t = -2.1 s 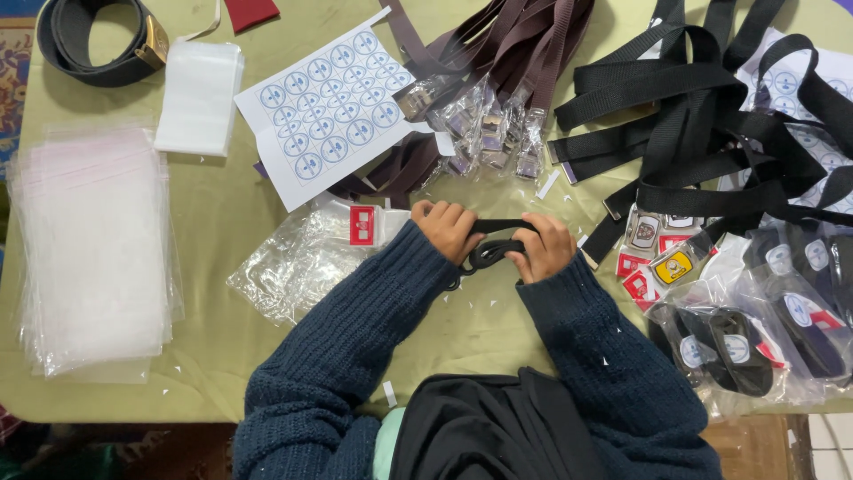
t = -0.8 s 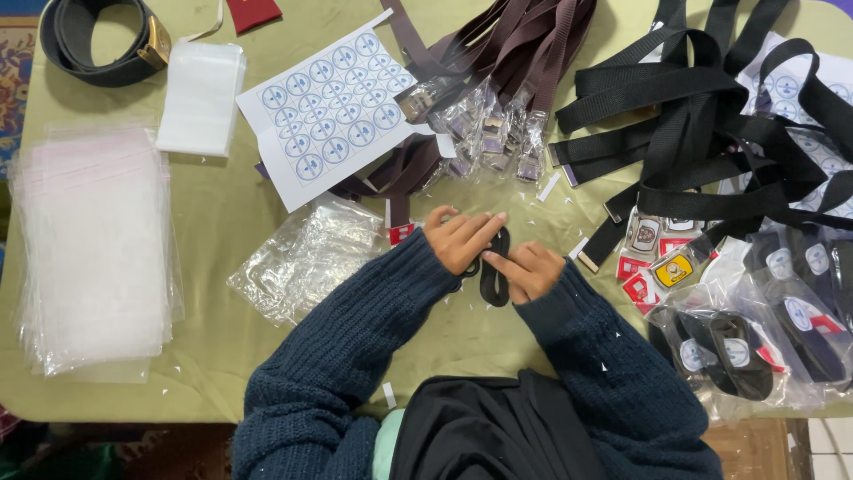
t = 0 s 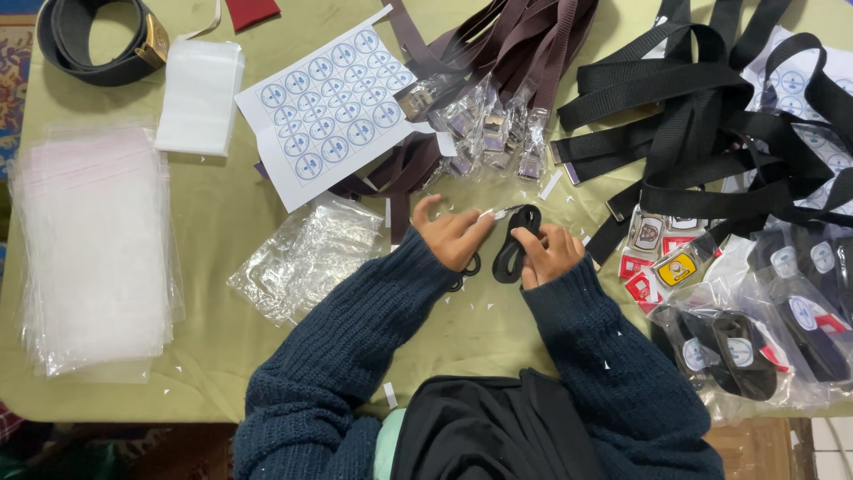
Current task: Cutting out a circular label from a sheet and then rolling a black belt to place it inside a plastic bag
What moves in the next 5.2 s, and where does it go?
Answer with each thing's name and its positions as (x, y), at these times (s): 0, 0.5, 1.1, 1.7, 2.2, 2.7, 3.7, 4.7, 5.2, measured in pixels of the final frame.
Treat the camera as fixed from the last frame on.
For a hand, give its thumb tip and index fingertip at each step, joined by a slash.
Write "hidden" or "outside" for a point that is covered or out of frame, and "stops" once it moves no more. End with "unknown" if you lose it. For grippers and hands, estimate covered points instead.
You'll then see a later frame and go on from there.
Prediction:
black belt with metal buckle and red tag: (514, 243) (520, 242) (523, 238) (505, 250) (507, 260) (516, 250) (514, 233) (527, 219) (515, 234)
left hand: (482, 225)/(492, 217) (490, 238)/(498, 221) (462, 248)/(495, 232) (493, 248)/(482, 233) (471, 243)/(490, 216) (499, 260)/(508, 233) (506, 277)/(507, 219) (503, 256)/(514, 248) (506, 249)/(506, 247)
right hand: (530, 258)/(515, 231) (534, 257)/(522, 231) (537, 252)/(527, 229) (519, 270)/(506, 248) (523, 279)/(508, 257) (528, 267)/(516, 241) (529, 257)/(500, 234) (533, 250)/(561, 230) (534, 249)/(531, 215)

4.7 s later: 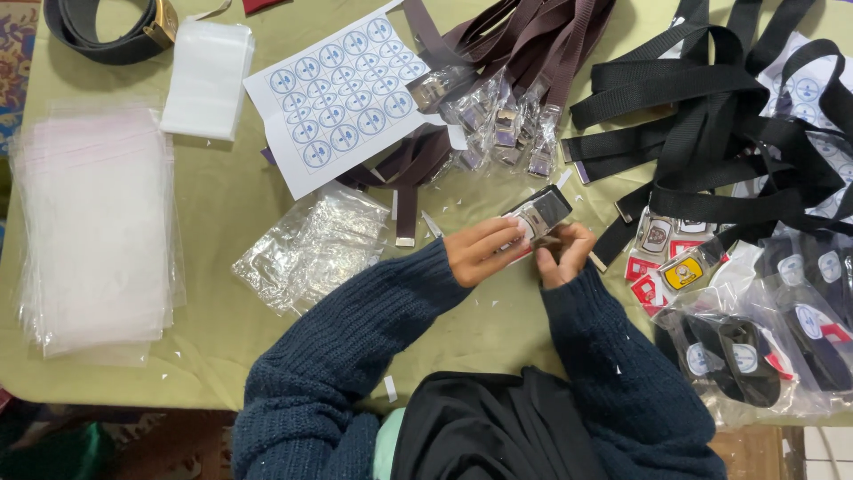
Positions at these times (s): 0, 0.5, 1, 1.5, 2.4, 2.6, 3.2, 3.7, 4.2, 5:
black belt with metal buckle and red tag: (537, 216) (524, 231) (515, 224) (515, 223) (531, 234) (531, 236) (531, 235) (531, 235) (533, 236) (542, 241)
clear plastic bag: hidden hidden hidden hidden hidden hidden hidden hidden (103, 230) (408, 167)
pile of crinkled clear wrappers: (313, 248) (313, 248) (313, 248) (313, 248) (313, 248) (313, 248) (344, 241) (329, 252) stops
left hand: (514, 253)/(525, 245) (516, 246)/(516, 243) (507, 250)/(496, 237) (510, 262)/(504, 247) (510, 256)/(512, 236) (477, 233)/(483, 193) (322, 222)/(285, 209) (250, 185)/(218, 182) (188, 200)/(154, 178) (428, 185)/(416, 187)
right hand: (540, 248)/(569, 229) (542, 247)/(540, 212) (520, 262)/(516, 229) (520, 260)/(518, 224) (511, 260)/(518, 236) (510, 265)/(522, 242) (512, 266)/(522, 245) (515, 262)/(522, 245) (519, 263)/(522, 243) (536, 278)/(545, 251)

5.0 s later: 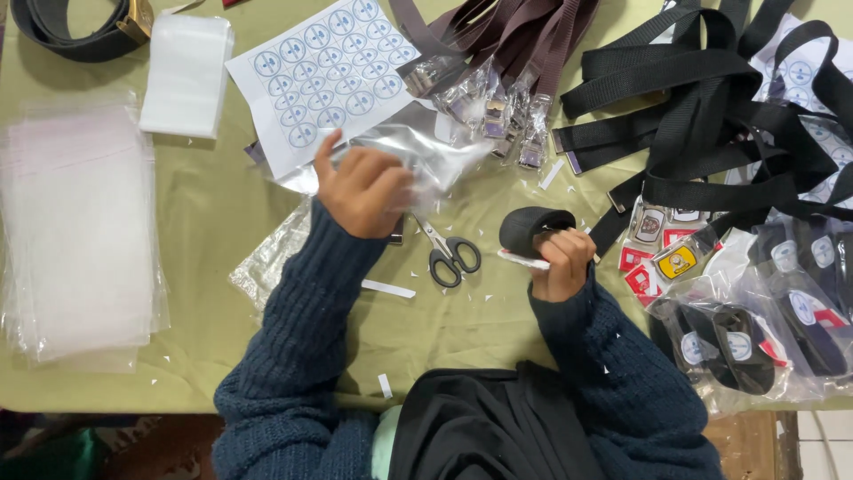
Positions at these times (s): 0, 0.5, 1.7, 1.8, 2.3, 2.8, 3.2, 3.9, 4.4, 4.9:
black belt with metal buckle and red tag: (533, 235) (528, 236) (527, 235) (520, 242) (507, 248) (544, 230) (514, 246) (532, 242) (545, 246) (491, 237)
clear plastic bag: (393, 163) (428, 188) (465, 196) (471, 200) (488, 210) (530, 169) (494, 217) (511, 225) (536, 215) (496, 241)
left hand: (415, 181)/(402, 182) (495, 235)/(491, 237) (519, 256)/(548, 254) (524, 260)/(555, 260) (535, 296)/(570, 282) (476, 237)/(398, 155) (482, 284)/(508, 194) (526, 320)/(518, 205) (476, 239)/(522, 225) (437, 188)/(503, 206)
right hand: (527, 272)/(537, 244) (522, 272)/(533, 246) (534, 246)/(528, 233) (531, 246)/(521, 233) (517, 252)/(509, 234) (513, 270)/(504, 249) (529, 275)/(527, 264) (524, 273)/(527, 268) (547, 278)/(535, 264) (512, 243)/(507, 229)

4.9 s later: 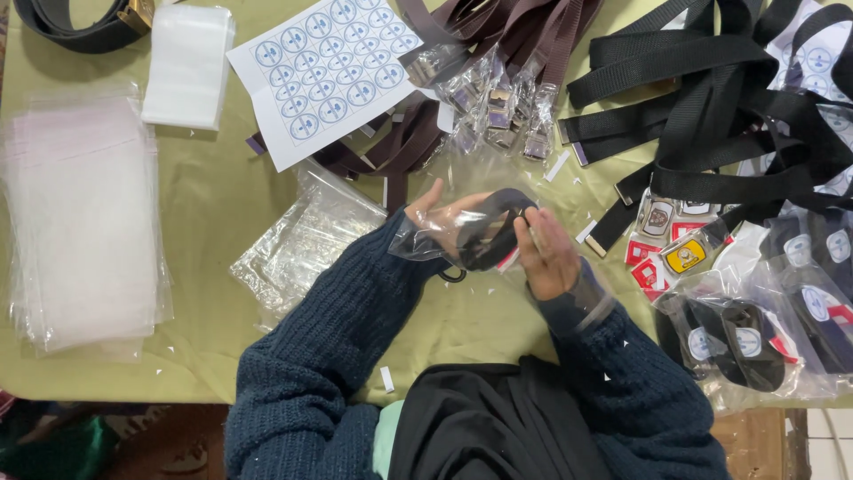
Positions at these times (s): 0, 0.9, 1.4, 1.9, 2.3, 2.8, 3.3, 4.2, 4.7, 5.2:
black belt with metal buckle and red tag: (494, 229) (486, 241) (503, 244) (481, 256) (489, 245) (476, 234) (458, 223) (463, 205) (494, 225) (522, 238)
clear plastic bag: (500, 233) (501, 246) (515, 251) (521, 259) (526, 264) (515, 252) (511, 247) (566, 142) (599, 153) (563, 167)
left hand: (439, 179)/(507, 198) (449, 206)/(503, 212) (422, 204)/(507, 193) (447, 265)/(512, 219) (464, 266)/(505, 229) (463, 236)/(497, 220) (444, 225)/(503, 215) (465, 236)/(480, 165) (471, 233)/(493, 177) (482, 209)/(472, 169)
right hand: (516, 235)/(511, 221) (512, 258)/(507, 245) (526, 253)/(519, 252) (501, 276)/(498, 265) (510, 253)/(512, 265) (501, 269)/(499, 264) (526, 260)/(497, 251) (596, 242)/(623, 210) (563, 240)/(566, 208) (590, 220)/(578, 198)

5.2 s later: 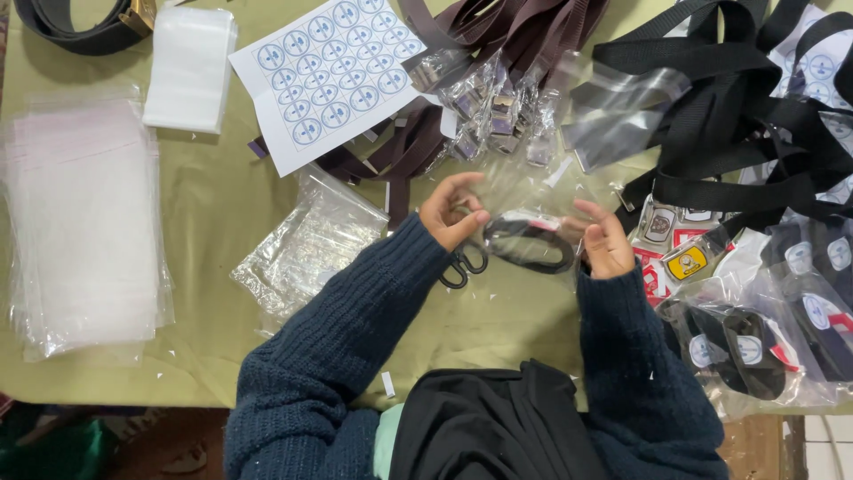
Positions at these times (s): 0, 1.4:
sheet of circular blue labels: (329, 79) (478, 138)
black-handled scissors: (457, 257) (479, 290)
left hand: (487, 213)/(477, 173) (460, 197)/(469, 201)
right hand: (595, 226)/(582, 203) (481, 302)/(481, 276)

